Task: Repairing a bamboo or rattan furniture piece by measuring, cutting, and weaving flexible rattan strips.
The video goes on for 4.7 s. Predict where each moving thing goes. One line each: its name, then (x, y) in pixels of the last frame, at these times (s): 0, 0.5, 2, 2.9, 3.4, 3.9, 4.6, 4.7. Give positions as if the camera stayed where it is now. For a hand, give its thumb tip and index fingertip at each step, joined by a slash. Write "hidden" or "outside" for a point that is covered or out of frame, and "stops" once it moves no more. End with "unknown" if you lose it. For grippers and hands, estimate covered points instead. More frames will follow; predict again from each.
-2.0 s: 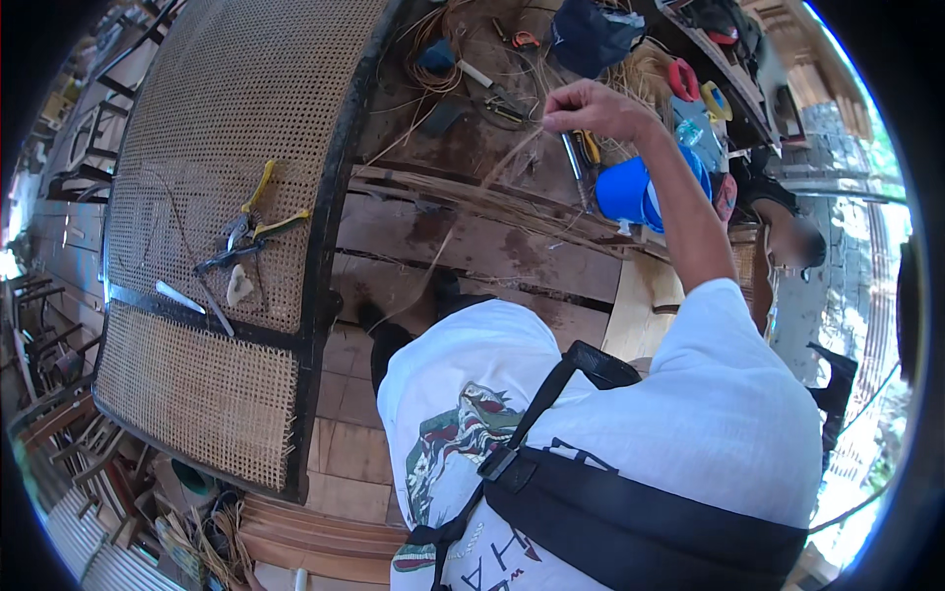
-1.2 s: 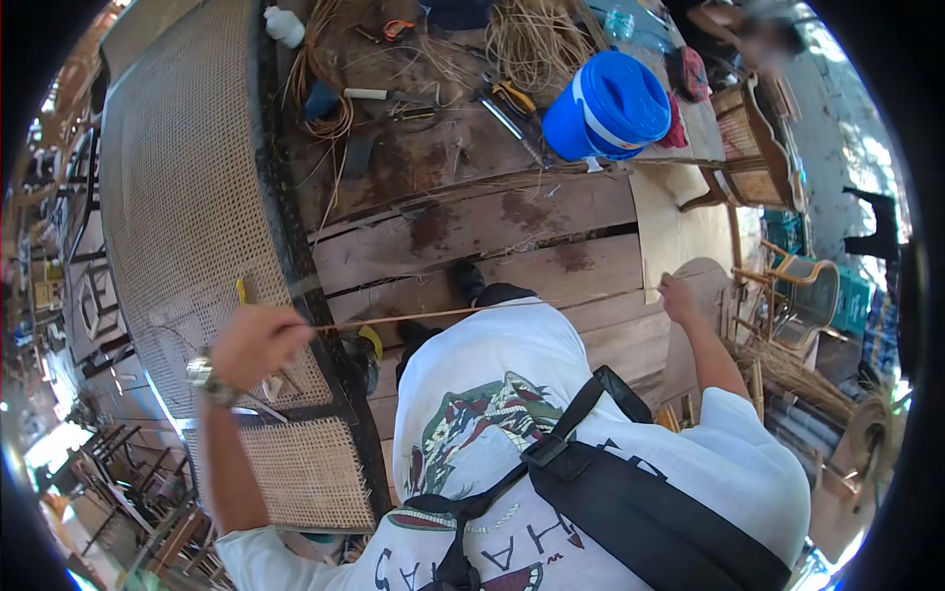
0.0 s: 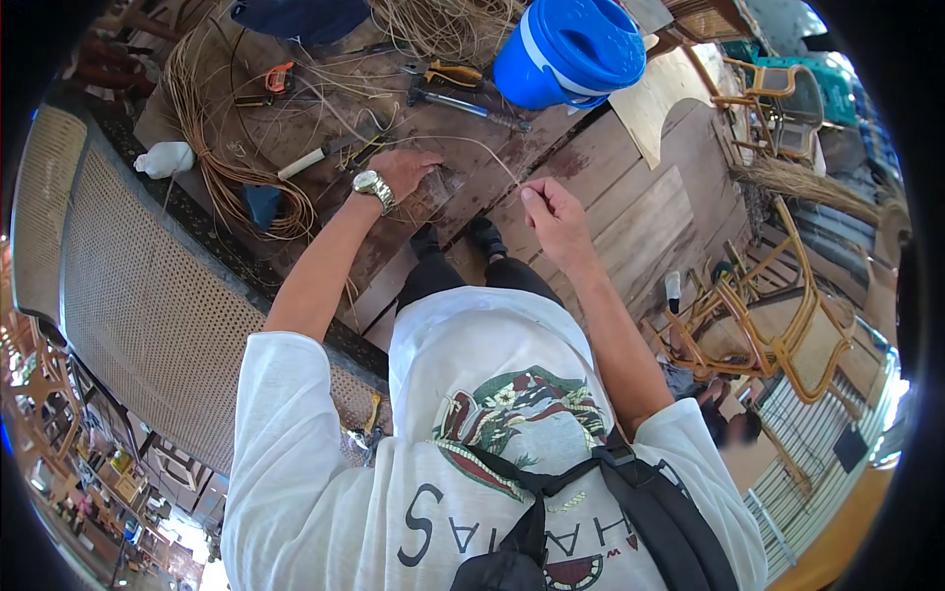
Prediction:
thin rattan strip: (480, 146) (468, 162) (448, 152) (443, 134) (454, 129) (438, 150) (446, 151) (447, 151)
white tapered tool: (375, 486) (375, 486) (375, 486) (375, 486) (372, 507) (394, 507) (402, 540) (404, 548)
left hand: (426, 169)/(441, 156) (395, 302)/(388, 282) (412, 318)/(406, 313) (379, 480)/(383, 481) (388, 450)/(389, 454) (383, 477)/(378, 474) (409, 487)/(407, 481) (416, 481)/(417, 478)
right hand: (525, 194)/(519, 198) (499, 192)/(492, 197) (481, 170)/(483, 173) (471, 141)/(473, 143) (480, 135)/(482, 137) (469, 160)/(468, 160) (464, 171)/(465, 171) (470, 167)/(470, 167)

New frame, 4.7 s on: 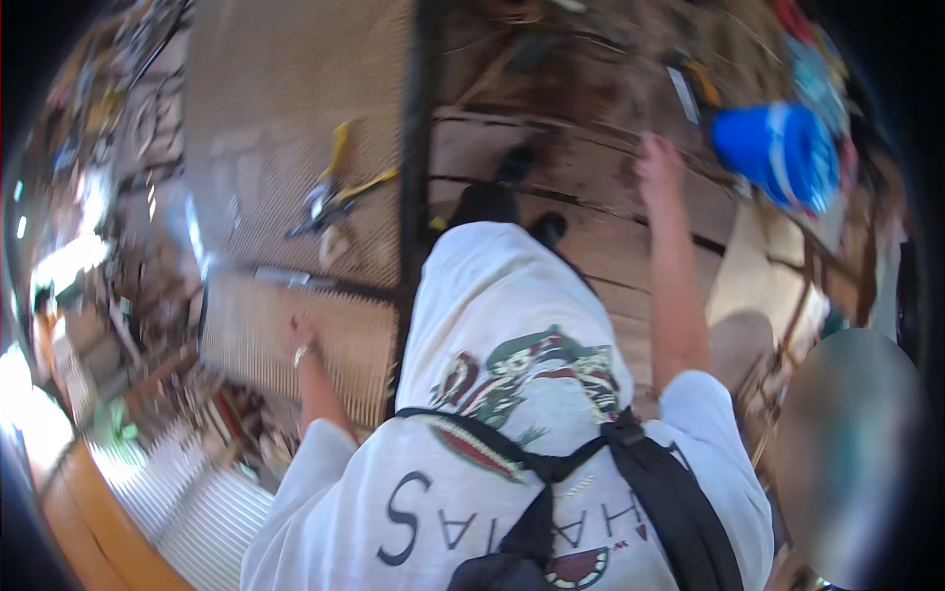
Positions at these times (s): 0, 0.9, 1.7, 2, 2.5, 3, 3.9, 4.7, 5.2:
thin rattan strip: (648, 115) (632, 123) (634, 108) (635, 98) (632, 106) (632, 117) stops
small steel knife: (343, 287) (283, 268) (631, 39) (623, 37) (634, 51) (615, 98) (621, 97) (624, 98) (625, 104)
left hand: (304, 311)/(307, 311) (326, 238)/(327, 236) (636, 68)/(631, 65) (636, 67)/(629, 63) (635, 70)/(619, 64) (608, 95)/(604, 90) (616, 97)/(609, 94) stops
right hand: (650, 140)/(647, 142) (634, 149)/(629, 152) (631, 153)/(630, 159) (635, 131)/(633, 137) (626, 139)/(628, 143) (624, 140)/(631, 139) (624, 138)/(626, 140) (626, 135)/(630, 140) (622, 138)/(624, 145)

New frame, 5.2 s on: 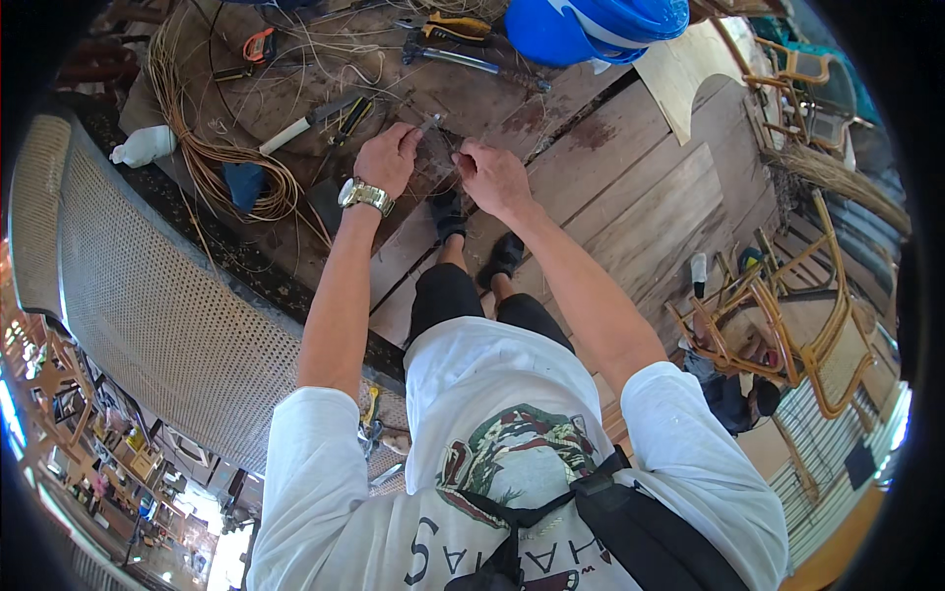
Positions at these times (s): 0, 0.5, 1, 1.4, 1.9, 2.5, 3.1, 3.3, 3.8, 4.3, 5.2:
thin rattan strip: (447, 134) (456, 135) (480, 166) (460, 135) (483, 188) (490, 180) (455, 133) (473, 150) (497, 156) (529, 166) (444, 111)
small steel knife: (427, 126) (430, 127) (430, 127) (430, 122) (429, 124) (426, 126) (431, 123) (433, 126) (430, 123) (488, 185) (428, 124)
left hand: (414, 134)/(410, 133) (420, 134)/(414, 133) (423, 131)/(416, 131) (420, 131)/(412, 130) (416, 134)/(410, 132) (418, 132)/(412, 133) (417, 133)/(414, 134) (420, 135)/(417, 136) (421, 136)/(417, 137) (510, 208)/(511, 210) unknown
right hand: (461, 157)/(469, 159) (470, 150)/(480, 156) (523, 208)/(525, 206) (473, 152)/(484, 169) (562, 274)/(578, 250) (527, 225)/(530, 227) (467, 140)/(476, 150) (494, 172)/(500, 180) (629, 330)/(632, 336) (548, 231)/(534, 221) (526, 205)/(524, 205)

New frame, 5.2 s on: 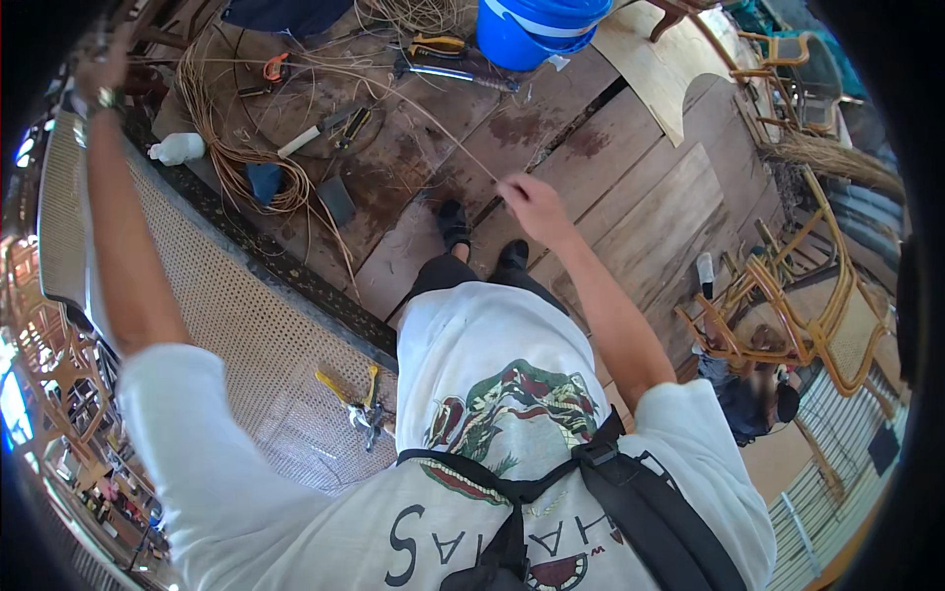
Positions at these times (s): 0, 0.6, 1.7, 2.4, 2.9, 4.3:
thin rattan strip: (421, 111) (429, 132) (429, 134) (442, 140) stops
small steel knife: (414, 127) (386, 104) (395, 138) (409, 120) (419, 135) (420, 133)
left hand: (158, 30)/(127, 52) (404, 113)/(403, 112) (396, 145)/(387, 143) (416, 129)/(399, 124) (410, 140)/(406, 143) (411, 141)/(407, 143)
right hand: (503, 190)/(503, 193) (446, 149)/(449, 153) (450, 166)/(451, 158) (468, 165)/(467, 155) (464, 162)/(467, 156) (451, 154)/(462, 162)

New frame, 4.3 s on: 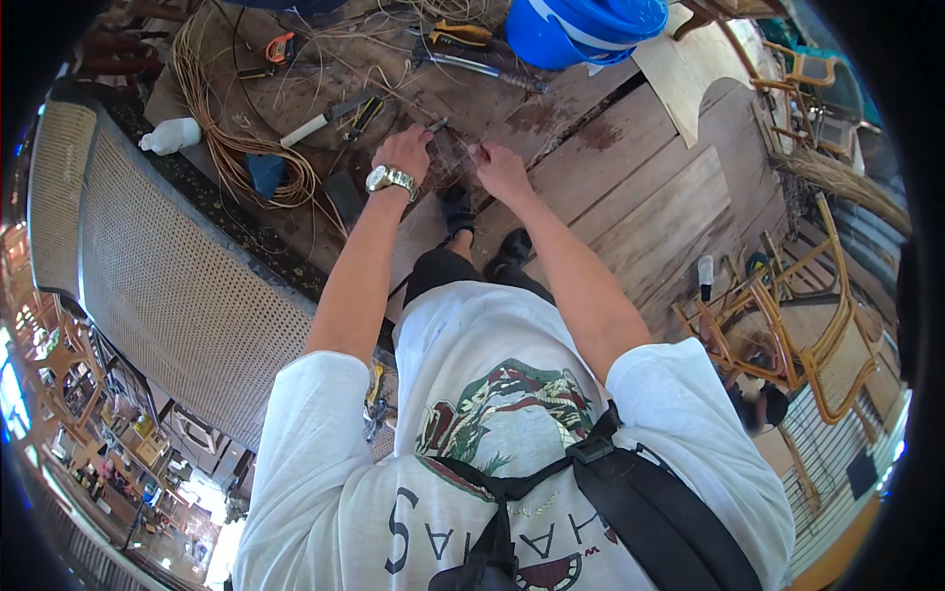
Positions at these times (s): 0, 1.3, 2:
thin rattan strip: (461, 137) (443, 132) (504, 203)
right hand: (468, 152)/(478, 160) (458, 141)/(464, 163) (653, 398)/(655, 397)

